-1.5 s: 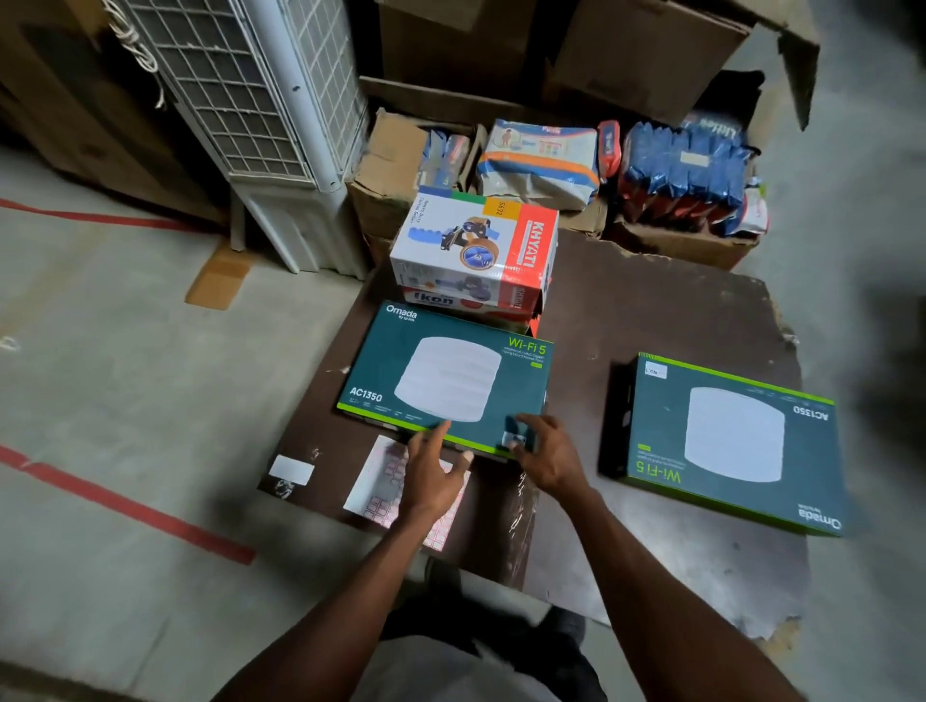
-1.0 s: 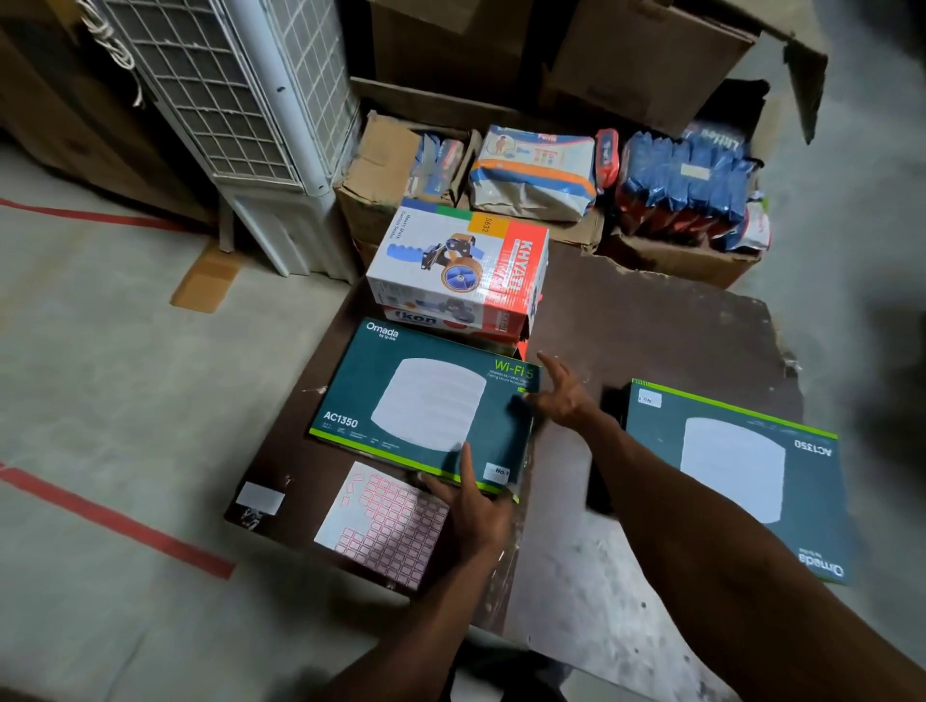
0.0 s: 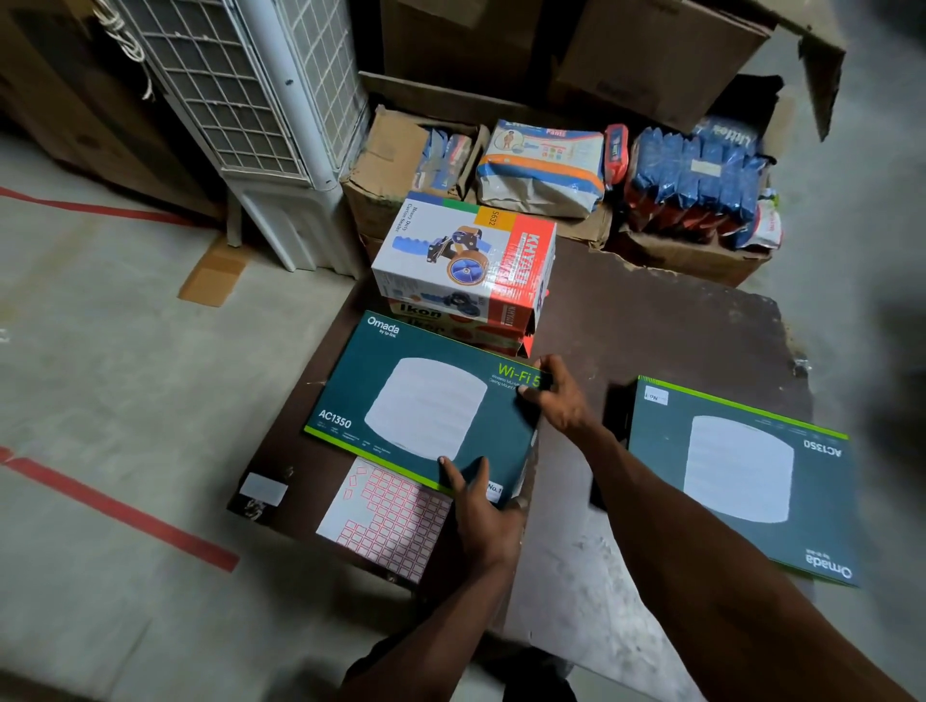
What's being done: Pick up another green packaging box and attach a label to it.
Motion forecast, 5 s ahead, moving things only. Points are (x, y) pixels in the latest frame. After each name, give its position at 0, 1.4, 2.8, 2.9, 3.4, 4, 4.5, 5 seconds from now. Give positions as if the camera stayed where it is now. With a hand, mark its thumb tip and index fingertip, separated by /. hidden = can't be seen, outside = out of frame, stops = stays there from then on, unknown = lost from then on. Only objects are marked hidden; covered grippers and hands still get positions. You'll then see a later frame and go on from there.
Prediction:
green Omada Wi-Fi box: (425, 408) (481, 388) (513, 389) (509, 388) (521, 378) (520, 371) stops
left hand: (521, 500)/(484, 460) (377, 358)/(386, 346) (508, 362)/(536, 317) (511, 361)/(535, 318) (518, 351)/(530, 318) (518, 344)/(529, 312) stops
right hand: (525, 395)/(536, 378) (577, 321)/(578, 333) (557, 385)/(549, 321) (559, 391)/(551, 324) (495, 444)/(488, 420) (365, 499)/(363, 489) (360, 495)/(359, 490) (352, 489)/(354, 487)

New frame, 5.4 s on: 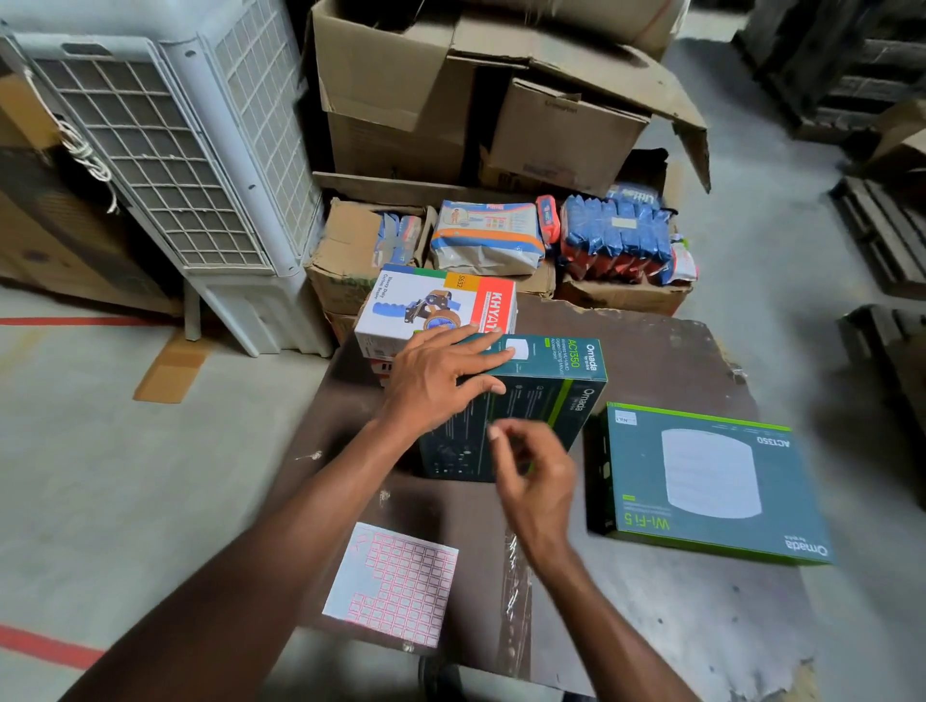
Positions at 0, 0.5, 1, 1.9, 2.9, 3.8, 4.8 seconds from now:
green Omada Wi-Fi box: (506, 402) (496, 411) (495, 409) (495, 416) (493, 413) (477, 432) (494, 449)
small red and white sticker: (495, 430) (504, 369) (500, 378) hidden hidden hidden hidden
left hand: (503, 377)/(510, 345) (490, 384)/(506, 342) (493, 382)/(507, 341) (495, 388)/(506, 342) (460, 436)/(422, 404) (510, 427)/(524, 377) (466, 445)/(466, 387)
right hand: (500, 432)/(499, 427) (508, 381)/(517, 369) (512, 393)/(514, 372) (512, 387)/(508, 370) (505, 397)/(491, 338) (568, 460)/(595, 403) (523, 452)/(503, 395)

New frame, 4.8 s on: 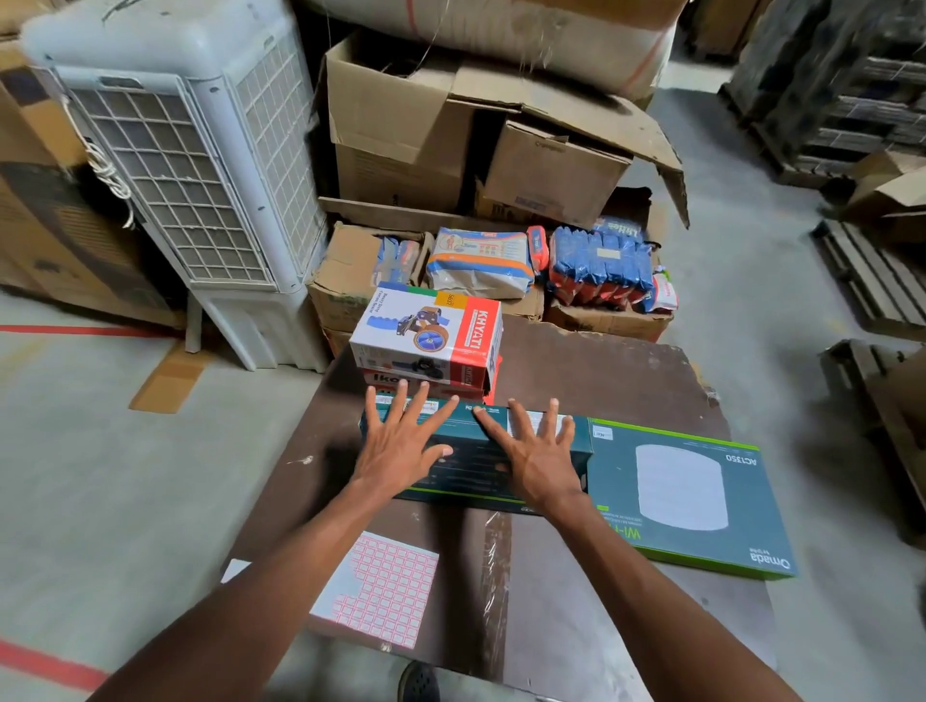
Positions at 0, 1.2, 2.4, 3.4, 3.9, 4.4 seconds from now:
green Omada Wi-Fi box: (475, 453) (434, 413) (473, 422) (479, 415) stops
left hand: (448, 449)/(451, 394) (410, 383)/(403, 333) (463, 390)/(470, 354) (465, 383)/(475, 358) stops
right hand: (501, 458)/(484, 403) (491, 433)/(496, 369) (501, 410)/(497, 359) (379, 534)/(368, 533) (351, 548)/(349, 543) (351, 535)/(349, 542)

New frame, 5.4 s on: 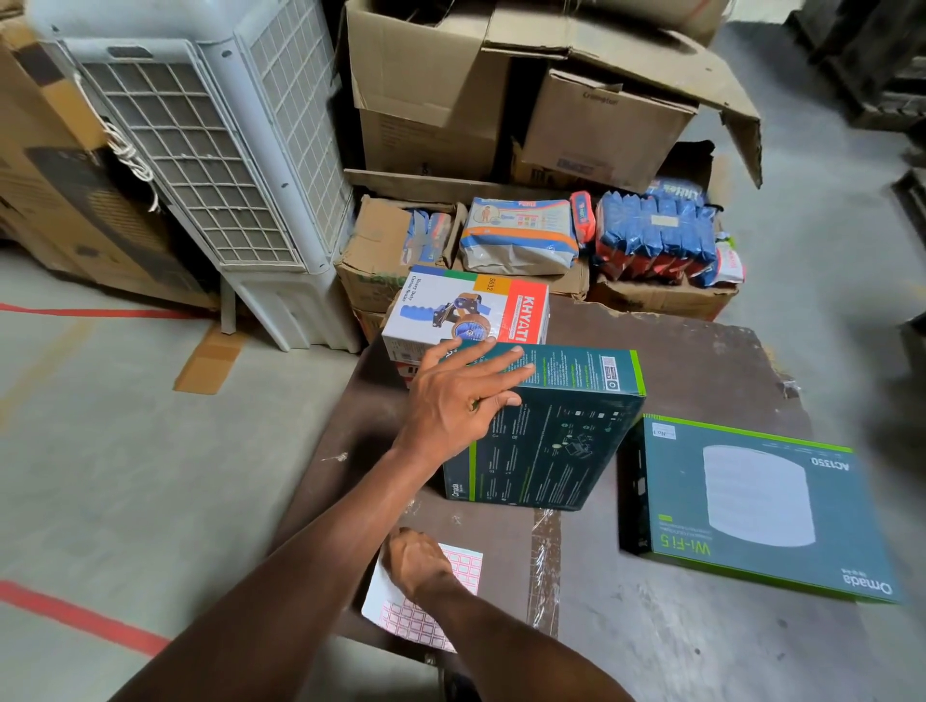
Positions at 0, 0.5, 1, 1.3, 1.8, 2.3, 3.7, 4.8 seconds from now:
green Omada Wi-Fi box: (532, 423) (533, 424) (531, 430) (527, 433) (526, 434) (525, 442) stops
small red and white sticker: hidden (399, 519) (566, 384) (539, 386) (540, 388) (532, 393) hidden hidden
left hand: (513, 392)/(523, 362) (514, 389)/(526, 360) (515, 389)/(526, 355) (513, 394)/(523, 359) (514, 394)/(523, 360) (514, 407)/(523, 371) (515, 405)/(522, 367) (472, 468)/(442, 476)
right hand: (391, 542)/(397, 541) (401, 516)/(398, 527) (573, 391)/(577, 398) (543, 393)/(553, 399) (533, 414)/(545, 390) (543, 403)/(543, 389) (543, 408)/(544, 393) (534, 421)/(516, 359)

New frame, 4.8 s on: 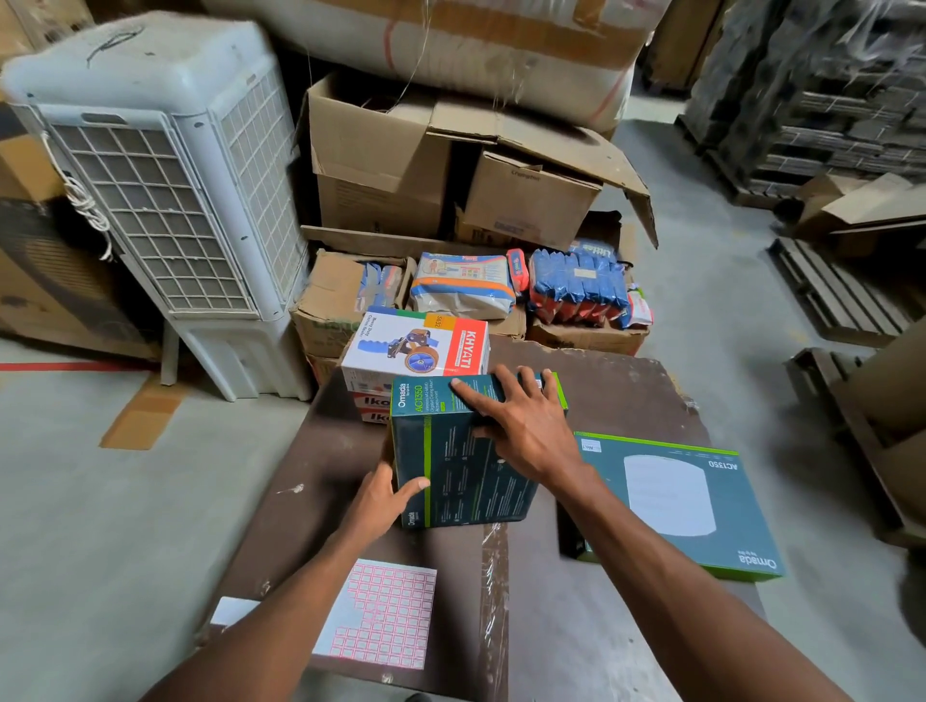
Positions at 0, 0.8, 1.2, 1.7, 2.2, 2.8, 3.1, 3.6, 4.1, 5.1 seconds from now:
green Omada Wi-Fi box: (472, 447) (454, 440) (470, 454) (481, 468) (482, 466) (483, 473) (481, 478) (481, 528) (478, 550) (522, 502)
left hand: (425, 479)/(397, 488) (458, 440)/(460, 390) (482, 453)/(494, 405) (486, 462)/(500, 412) (468, 473)/(486, 416) (460, 446)/(455, 425) (436, 429)/(428, 445) (414, 498)/(418, 485) (418, 523)/(403, 497) (479, 515)/(455, 464)
right hand: (476, 427)/(459, 373) (543, 446)/(562, 395) (562, 483)/(570, 434) (553, 503)/(571, 469) (595, 435)/(575, 420) (564, 434)/(567, 453) (561, 445)/(568, 459) (566, 508)/(563, 516) (524, 536)/(541, 512) (568, 515)/(592, 463)

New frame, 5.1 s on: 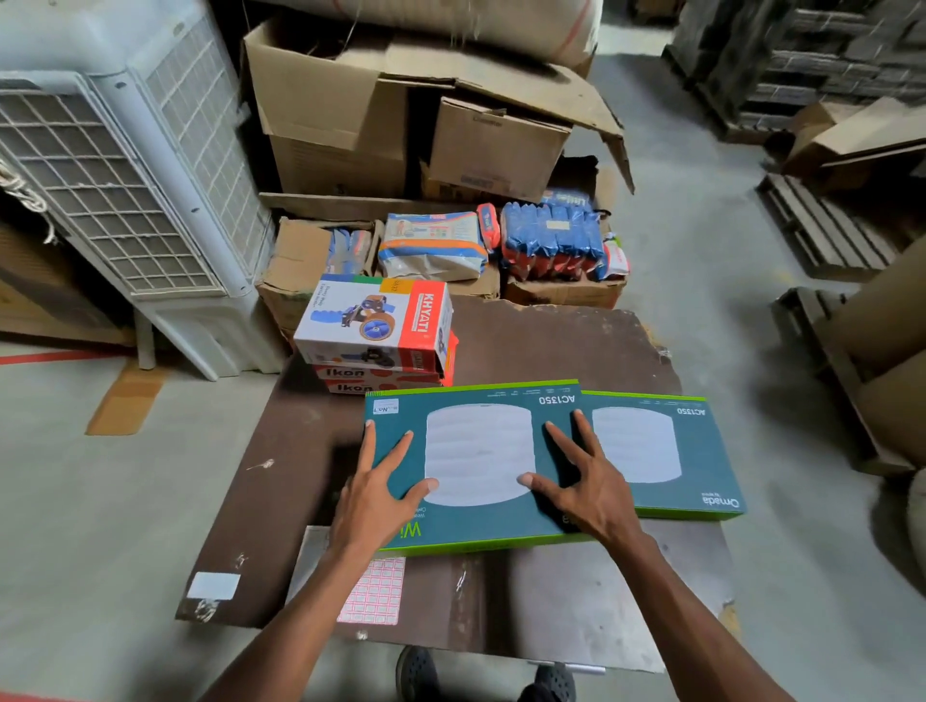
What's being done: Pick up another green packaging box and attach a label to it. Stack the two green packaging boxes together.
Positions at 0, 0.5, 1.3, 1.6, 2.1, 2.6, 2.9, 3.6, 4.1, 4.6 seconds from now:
green Omada Wi-Fi box: (477, 463) (640, 439) (659, 436) (659, 436) stops
left hand: (434, 480)/(410, 431) (600, 454)/(574, 404) (622, 457)/(605, 410) (619, 456)/(604, 410) (616, 456)/(600, 412) (607, 454)/(597, 411) (604, 452)/(587, 412) (442, 472)/(425, 435) (368, 387)/(356, 357) (399, 371)/(369, 326)
right hand: (521, 474)/(548, 420) (694, 451)/(710, 408) (708, 453)/(715, 416) (709, 454)/(717, 415) (707, 456)/(713, 417) (705, 454)/(710, 418) (701, 458)/(709, 425) (468, 468)/(469, 435) (420, 350)/(431, 348) (408, 295)/(428, 271)

